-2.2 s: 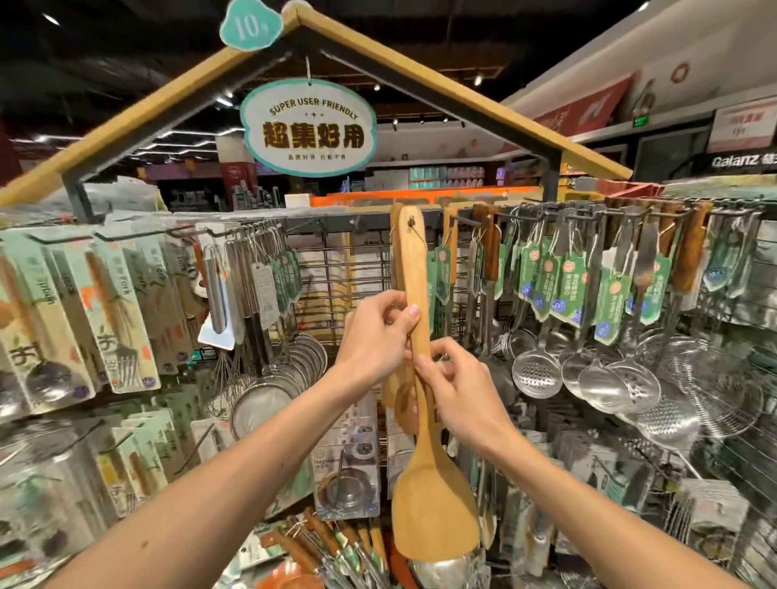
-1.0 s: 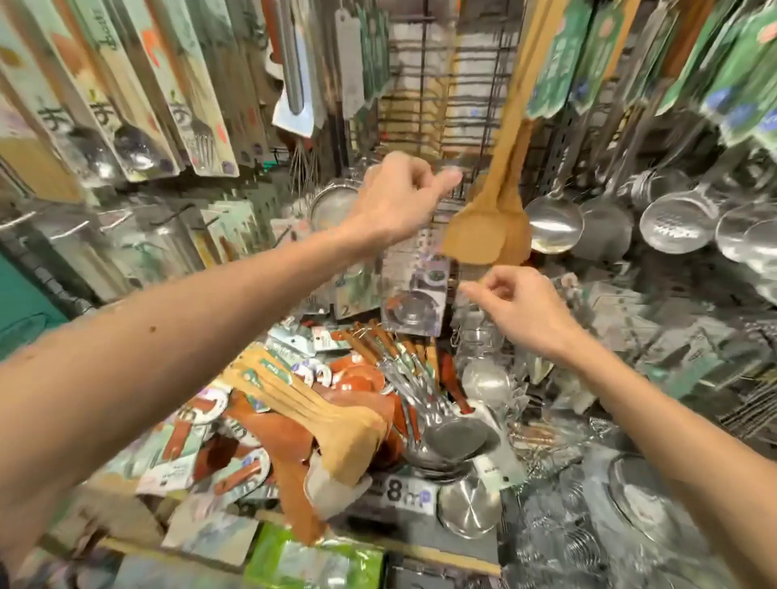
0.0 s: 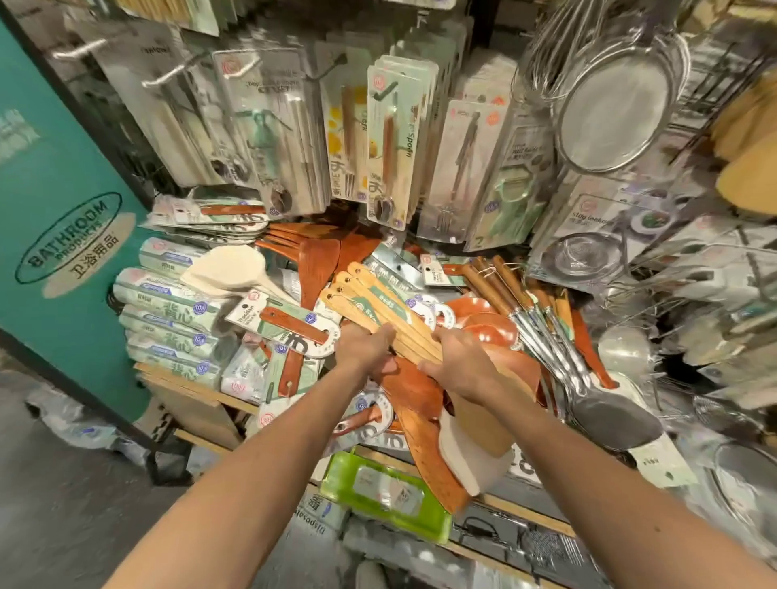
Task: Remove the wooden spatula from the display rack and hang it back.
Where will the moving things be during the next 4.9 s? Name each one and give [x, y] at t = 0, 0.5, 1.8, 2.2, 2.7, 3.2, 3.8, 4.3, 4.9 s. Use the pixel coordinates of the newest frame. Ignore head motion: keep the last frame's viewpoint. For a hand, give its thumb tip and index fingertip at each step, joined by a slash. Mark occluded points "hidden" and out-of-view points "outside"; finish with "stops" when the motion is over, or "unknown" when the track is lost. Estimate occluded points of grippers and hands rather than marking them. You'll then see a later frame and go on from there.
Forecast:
light wooden spatula: [407, 352] [407, 350] [524, 375] [647, 390] outside outside [746, 466] [661, 380] outside
light wooden spatula: [413, 347] [414, 345] [531, 369] [654, 379] outside outside outside outside outside
light wooden spatula: [422, 338] [423, 337] [541, 361] [670, 364] outside outside outside outside outside
light wooden spatula: [418, 342] [418, 342] [538, 365] [667, 374] outside outside outside outside outside
left hand: [392, 324]/[381, 343] [392, 330]/[382, 336] [505, 338]/[482, 327] [681, 308]/[594, 286] outside outside outside outside outside
right hand: [419, 360]/[434, 331] [412, 364]/[428, 335] [522, 400]/[515, 374] [663, 410]/[651, 398] outside outside outside outside outside

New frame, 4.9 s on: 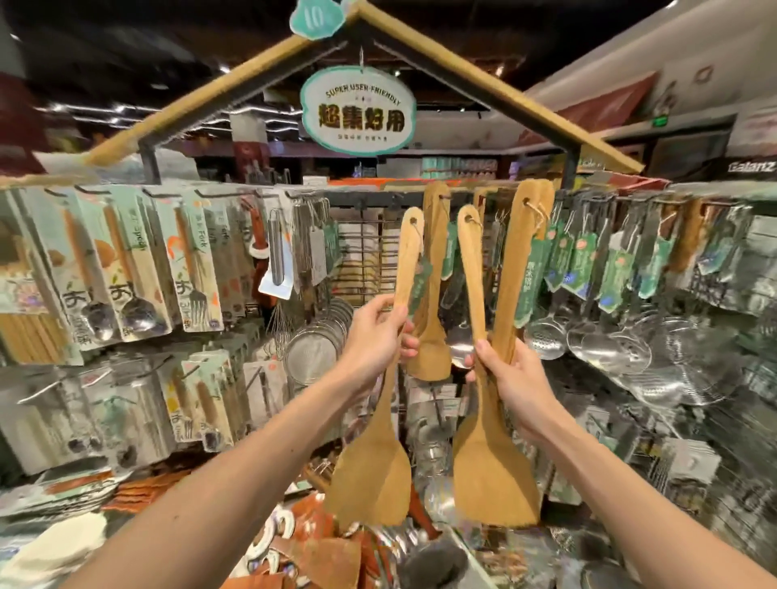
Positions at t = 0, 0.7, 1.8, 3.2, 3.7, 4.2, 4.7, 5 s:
light wooden spatula: [387, 389] [437, 346] [437, 290] [437, 290] hidden hidden hidden hidden
light wooden spatula: [483, 389] [512, 364] [476, 359] [439, 333] [432, 331] [428, 307] [434, 311] [434, 311]
light wooden spatula: [504, 358] [537, 334] [499, 333] [514, 345] [525, 335] [519, 329] [485, 337] [449, 351]
light wooden spatula: [499, 361] [528, 339] [493, 339] [502, 358] [515, 348] [509, 342] [478, 354] [441, 362]
left hand: [400, 305]/[409, 302] [442, 269]/[449, 270] [438, 279]/[443, 281] [446, 263]/[452, 273] [438, 267]/[438, 270] [437, 264]/[438, 275] [438, 297]/[445, 318] [429, 312]/[427, 337]
right hand: [476, 339]/[472, 342] [505, 319]/[499, 322] [472, 317]/[462, 319] [489, 308]/[487, 318] [500, 306]/[497, 317] [494, 311]/[487, 316] [462, 317]/[456, 325] [429, 327]/[417, 331]

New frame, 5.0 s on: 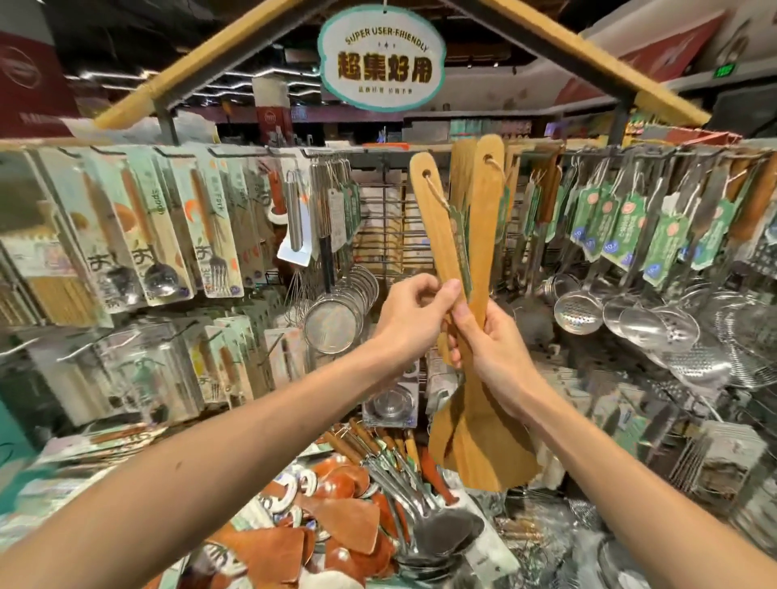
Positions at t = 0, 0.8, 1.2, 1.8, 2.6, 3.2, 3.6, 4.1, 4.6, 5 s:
light wooden spatula: [475, 322] [485, 306] [480, 304] [487, 302] [481, 289] [481, 289] hidden hidden hidden hidden
light wooden spatula: [465, 334] [438, 336] [423, 339] [435, 330] [447, 328] [462, 306] [467, 292] [467, 284] [460, 280] [460, 280]
left hand: [454, 280]/[451, 307] [439, 270]/[445, 286] [423, 270]/[426, 287] [438, 263]/[442, 278] [465, 263]/[447, 240] [472, 227]/[482, 240] [468, 231]/[475, 245] [469, 227]/[473, 239] [438, 258]/[443, 270] [317, 442]/[304, 470]
right hand: [454, 297]/[440, 301] [481, 256]/[464, 290] [477, 264]/[464, 296] [483, 252]/[469, 286] [479, 213]/[483, 208] [480, 194]/[478, 212] [474, 198]/[473, 213] [471, 197]/[471, 210] [461, 274]/[466, 278] [375, 474]/[380, 472]

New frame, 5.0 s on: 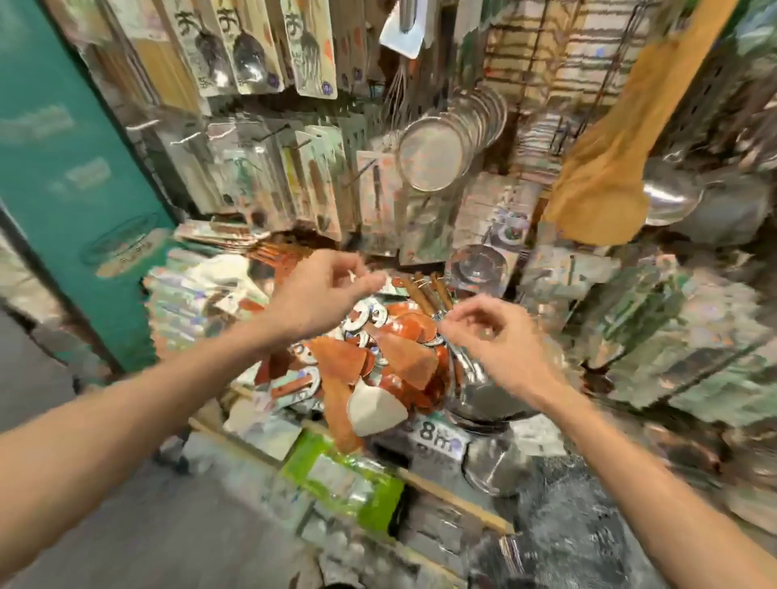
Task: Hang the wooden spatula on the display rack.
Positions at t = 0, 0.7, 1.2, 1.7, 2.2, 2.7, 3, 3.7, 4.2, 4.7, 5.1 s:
reddish wooden turner with card label: hidden [263, 304] [254, 310] [246, 312] [225, 319] [230, 367] [257, 372] [179, 293] [95, 197] [65, 200] [135, 203]
reddish wooden turner with card label: hidden [287, 327] [284, 319] [262, 310] [249, 313] [263, 366] [342, 366] [333, 245] [273, 227] [170, 165] [180, 147]
reddish wooden turner with card label: hidden [278, 285] [278, 285] [278, 285] [277, 285] [300, 318] [369, 298] [400, 206] [357, 190] [308, 131] [318, 109]
left hand: [383, 277]/[365, 301] [252, 324]/[235, 325] [254, 324]/[257, 323] [245, 329]/[252, 323] [227, 336]/[235, 318] [235, 398]/[244, 374] [255, 417]/[262, 388] [171, 357]/[208, 308] [43, 265]/[88, 187] outside [107, 10]/outside
right hand: [438, 328]/[444, 328] [303, 342]/[316, 330] [294, 328]/[303, 323] [261, 308]/[278, 331] [246, 335]/[254, 329] [262, 372]/[253, 378] [272, 345]/[309, 328] [278, 223]/[307, 213] [251, 189]/[289, 191] [184, 167]/[194, 155] [175, 130]/[207, 125]

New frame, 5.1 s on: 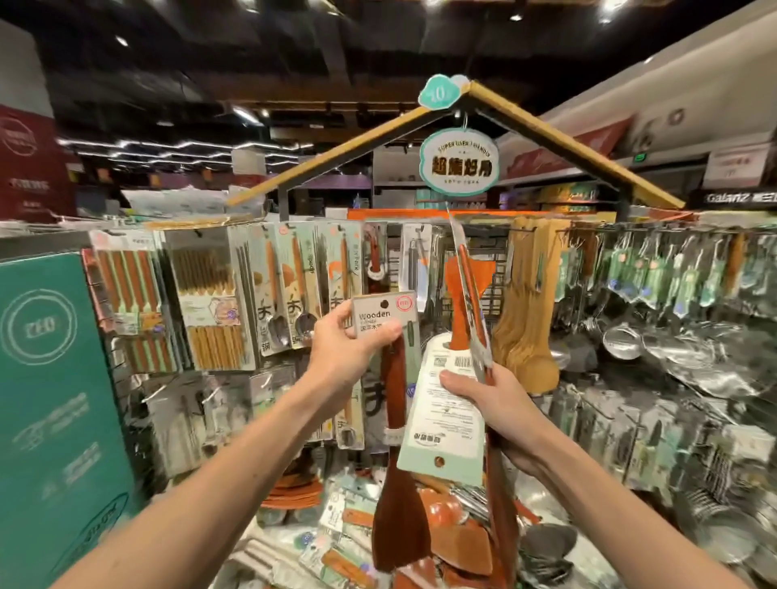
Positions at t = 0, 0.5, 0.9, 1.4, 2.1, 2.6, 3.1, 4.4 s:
reddish wooden turner with card label: [396, 431] [425, 336] [406, 344] [371, 317] [379, 309] [363, 290] stops
reddish wooden turner with card label: [488, 383] [500, 297] [477, 287] [417, 267] [415, 263] [416, 287] [418, 287] [362, 374]
reddish wooden turner with card label: [459, 352] [465, 296] [448, 289] [426, 272] [432, 274] [437, 294] [441, 303] [350, 434]
left hand: [397, 331]/[379, 306] [413, 275]/[401, 283] [399, 284]/[383, 266] [376, 245]/[373, 230] [380, 251]/[376, 236] [392, 352]/[412, 312] [450, 242]/[441, 212] [369, 329]/[363, 311]
right hand: [439, 378]/[437, 372] [444, 327]/[447, 315] [430, 318]/[432, 306] [406, 299]/[409, 287] [412, 296]/[411, 286] [418, 306]/[417, 303] [475, 239]/[459, 295] [378, 325]/[379, 322]

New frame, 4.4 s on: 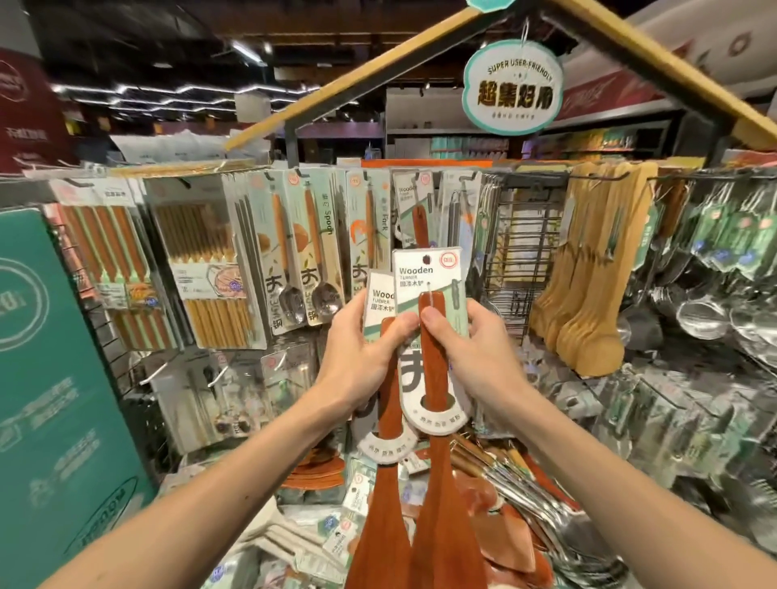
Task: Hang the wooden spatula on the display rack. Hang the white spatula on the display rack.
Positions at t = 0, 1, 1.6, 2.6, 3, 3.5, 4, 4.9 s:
reddish wooden turner with card label: [438, 425] [418, 289] [436, 287] stops
reddish wooden turner with card label: [388, 449] [341, 363] [357, 371] [416, 317] [416, 304] [412, 292] [391, 357] [391, 357]
left hand: [413, 315]/[406, 291] [356, 224]/[357, 216] [365, 243]/[362, 233] [420, 208]/[421, 183] [410, 220]/[412, 194] [404, 232]/[410, 195] [403, 336]/[382, 357] [285, 528]/[275, 559]
right hand: [425, 310]/[424, 305] [408, 203]/[423, 214] [421, 253]/[447, 239] [411, 252]/[439, 207] [410, 251]/[434, 213] [410, 253]/[433, 210] [420, 391]/[442, 407] [309, 542]/[312, 518]

